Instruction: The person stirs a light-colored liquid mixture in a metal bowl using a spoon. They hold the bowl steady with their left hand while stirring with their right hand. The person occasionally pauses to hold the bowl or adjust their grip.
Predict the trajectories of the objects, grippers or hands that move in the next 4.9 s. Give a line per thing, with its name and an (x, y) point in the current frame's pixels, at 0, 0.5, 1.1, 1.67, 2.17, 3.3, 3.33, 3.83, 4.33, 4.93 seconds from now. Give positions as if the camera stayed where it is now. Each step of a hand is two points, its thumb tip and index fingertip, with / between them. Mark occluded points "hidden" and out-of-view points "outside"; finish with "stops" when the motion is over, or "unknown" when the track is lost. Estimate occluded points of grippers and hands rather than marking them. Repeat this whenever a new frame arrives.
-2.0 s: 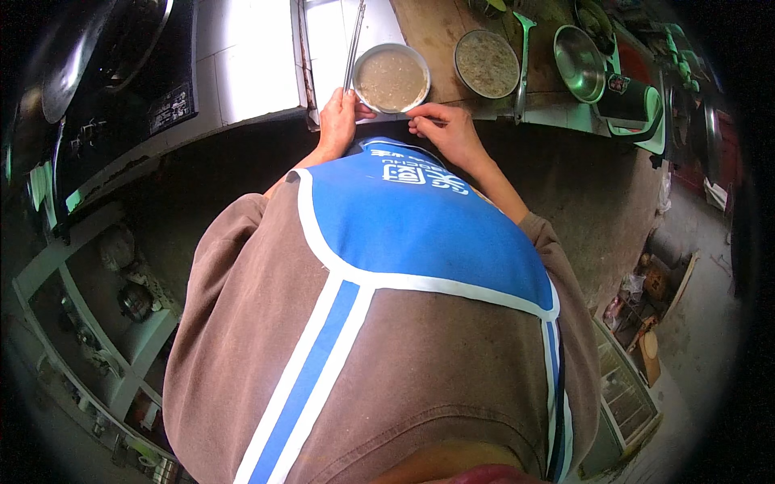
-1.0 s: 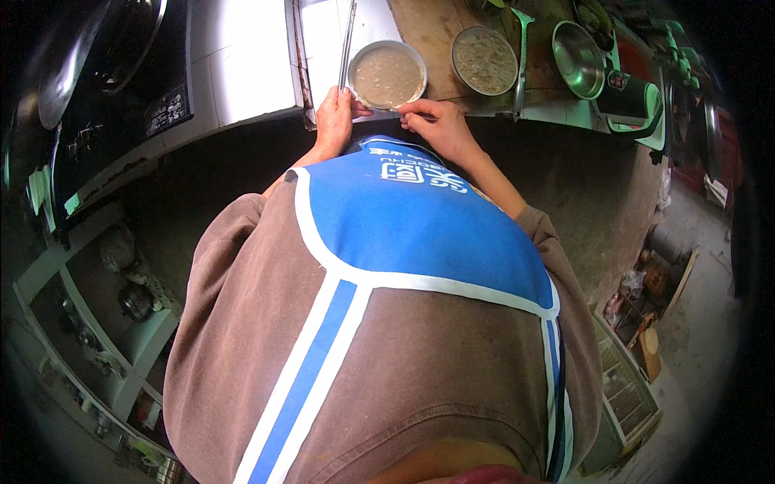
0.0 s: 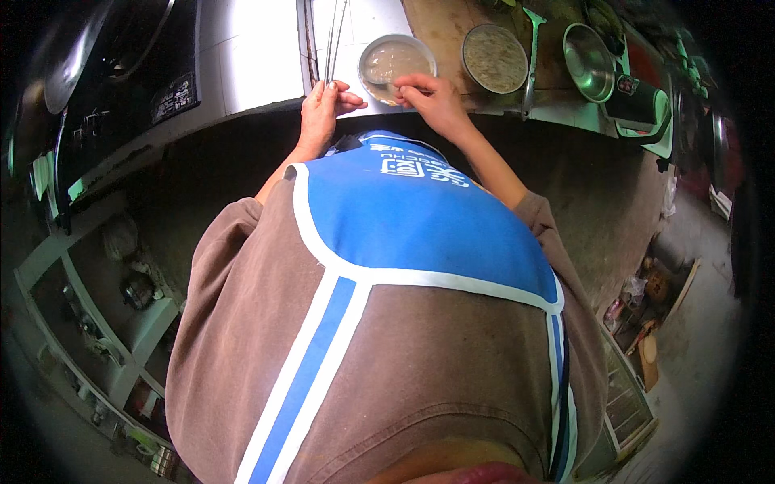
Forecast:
metal spoon: (390, 85) (423, 100) (427, 100) (423, 93) (410, 90) (425, 80) (423, 82) (383, 68) (410, 48) (405, 64)
pair of metal chopsticks: (333, 44) (338, 41) (383, 29) (621, 339) (288, 69) (332, 46) (331, 45) (343, 34) stops
left hand: (333, 84)/(346, 88) (344, 86)/(352, 78) (374, 75)/(417, 64) (498, 294)/(577, 289) (303, 99)/(313, 97) (333, 91)/(346, 96) (334, 91)/(347, 95) (344, 84)/(356, 87) stops
right hand: (403, 90)/(396, 85) (434, 109)/(429, 101) (437, 109)/(433, 102) (439, 96)/(431, 91) (431, 100)/(423, 93) (440, 98)/(433, 87) (439, 99)/(431, 87) (405, 83)/(391, 74) (429, 54)/(422, 50) (420, 71)/(412, 64)

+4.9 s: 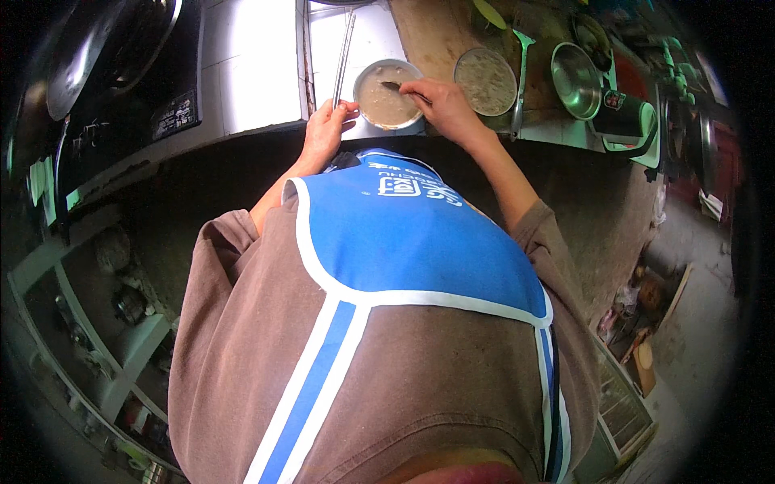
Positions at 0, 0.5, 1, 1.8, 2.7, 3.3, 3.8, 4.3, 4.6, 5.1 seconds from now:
metal spoon: (400, 88) (413, 74) (412, 90) (420, 77) (421, 74) (407, 98) (422, 75) (421, 108) (397, 110) (407, 118)
right hand: (414, 96)/(407, 89) (425, 77)/(420, 74) (425, 96)/(420, 92) (434, 80)/(427, 77) (431, 74)/(424, 71) (416, 99)/(411, 96) (433, 80)/(426, 75) (426, 107)/(423, 108) (403, 106)/(405, 113) (410, 111)/(407, 117)

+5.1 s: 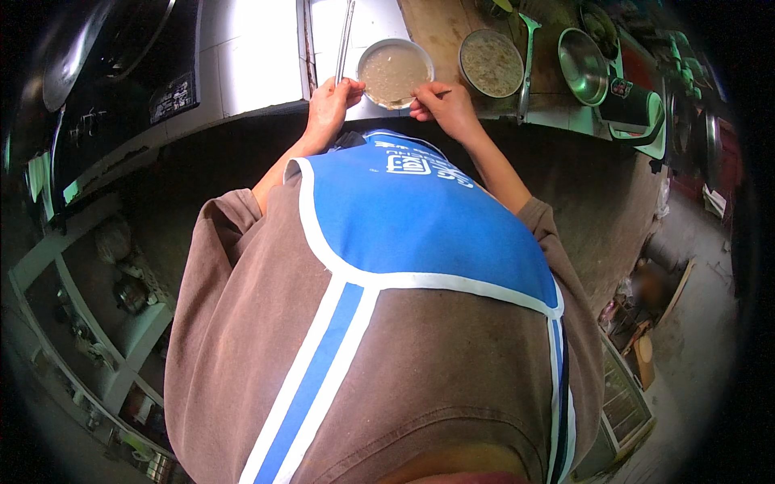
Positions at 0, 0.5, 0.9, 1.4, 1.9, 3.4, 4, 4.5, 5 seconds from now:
metal spoon: (412, 98) (416, 101) (403, 105) (417, 100) (394, 96) (416, 101) (398, 61) (410, 86) (414, 70)
right hand: (415, 91)/(411, 97) (424, 94)/(420, 98) (410, 100)/(408, 103) (424, 101)/(424, 102) (405, 89)/(399, 96) (424, 100)/(426, 102) (409, 68)/(406, 62) (421, 84)/(416, 81) (426, 79)/(421, 73)

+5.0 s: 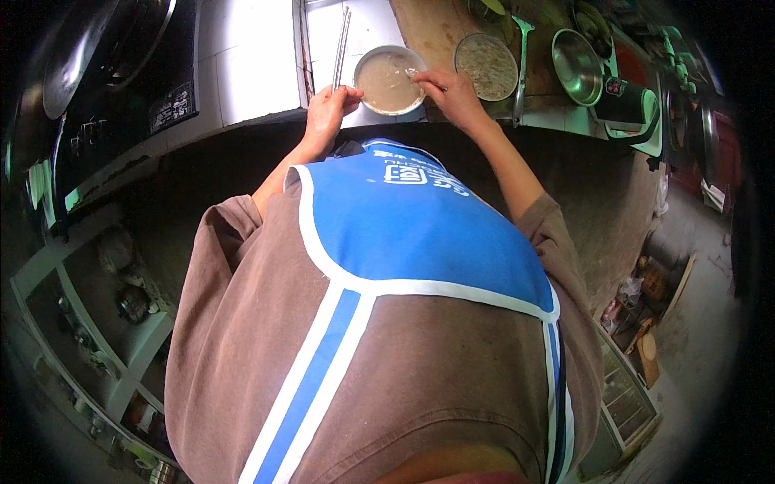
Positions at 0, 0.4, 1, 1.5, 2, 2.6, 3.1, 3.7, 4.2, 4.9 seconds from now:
metal spoon: (409, 76) (400, 93) (406, 96) (404, 70) (423, 96) (414, 72) (423, 103) (424, 92) (423, 99) (418, 75)
pair of metal chopsticks: (341, 51) (329, 52) (326, 55) (329, 54) (330, 54) (331, 55) (330, 54) (333, 53) (328, 56) (340, 59)
right hand: (421, 84)/(416, 79) (414, 97)/(407, 93) (422, 102)/(415, 95) (420, 75)/(412, 69) (433, 93)/(428, 95) (427, 77)/(423, 72) (434, 102)/(429, 103) (436, 98)/(432, 96) (436, 97)/(426, 98) (430, 82)/(425, 78)

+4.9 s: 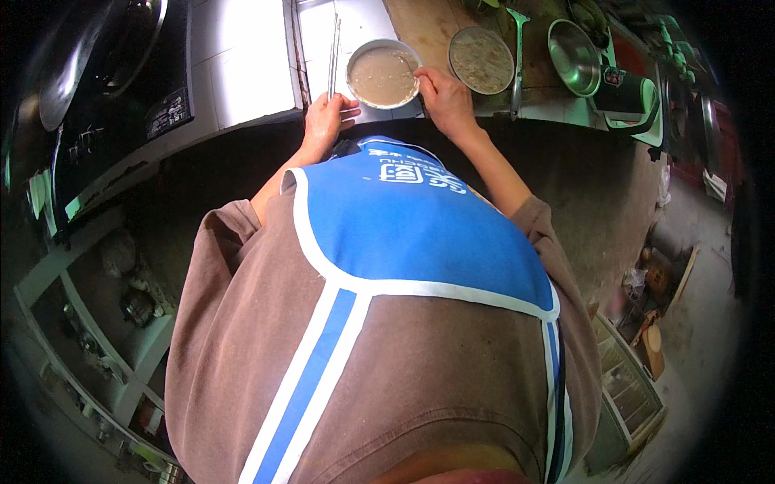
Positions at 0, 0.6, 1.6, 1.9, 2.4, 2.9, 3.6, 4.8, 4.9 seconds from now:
metal spoon: (412, 71) (407, 97) (407, 101) (389, 88) (408, 84) (395, 67) (404, 92) (397, 91) (394, 90)
right hand: (424, 78)/(419, 74) (420, 97)/(413, 99) (421, 96)/(411, 102) (402, 86)/(392, 88) (417, 85)/(410, 86) (409, 80)/(405, 74) (414, 93)/(409, 96) (410, 93)/(401, 96) (407, 92)/(398, 95)

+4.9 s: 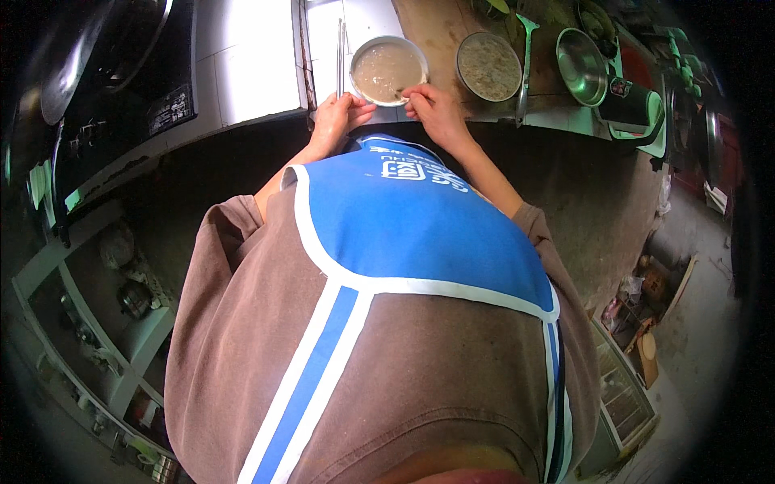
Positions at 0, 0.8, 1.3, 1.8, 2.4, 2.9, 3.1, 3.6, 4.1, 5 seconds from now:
metal spoon: (401, 93) (419, 73) (393, 77) (422, 58) (414, 93) (404, 58) (420, 70) (400, 89) (401, 55) (382, 77)
pair of metal chopsticks: (339, 59) (325, 52) (328, 53) stops
left hand: (349, 96)/(357, 102) (335, 86)/(346, 94) stops
right hand: (414, 95)/(404, 98) (431, 79)/(425, 75) (411, 77)/(402, 76) (432, 64)/(425, 59) (424, 93)/(417, 94) (420, 66)/(414, 62) (432, 72)/(428, 69) (411, 93)/(406, 89) (417, 67)/(412, 60) (398, 86)/(393, 81)

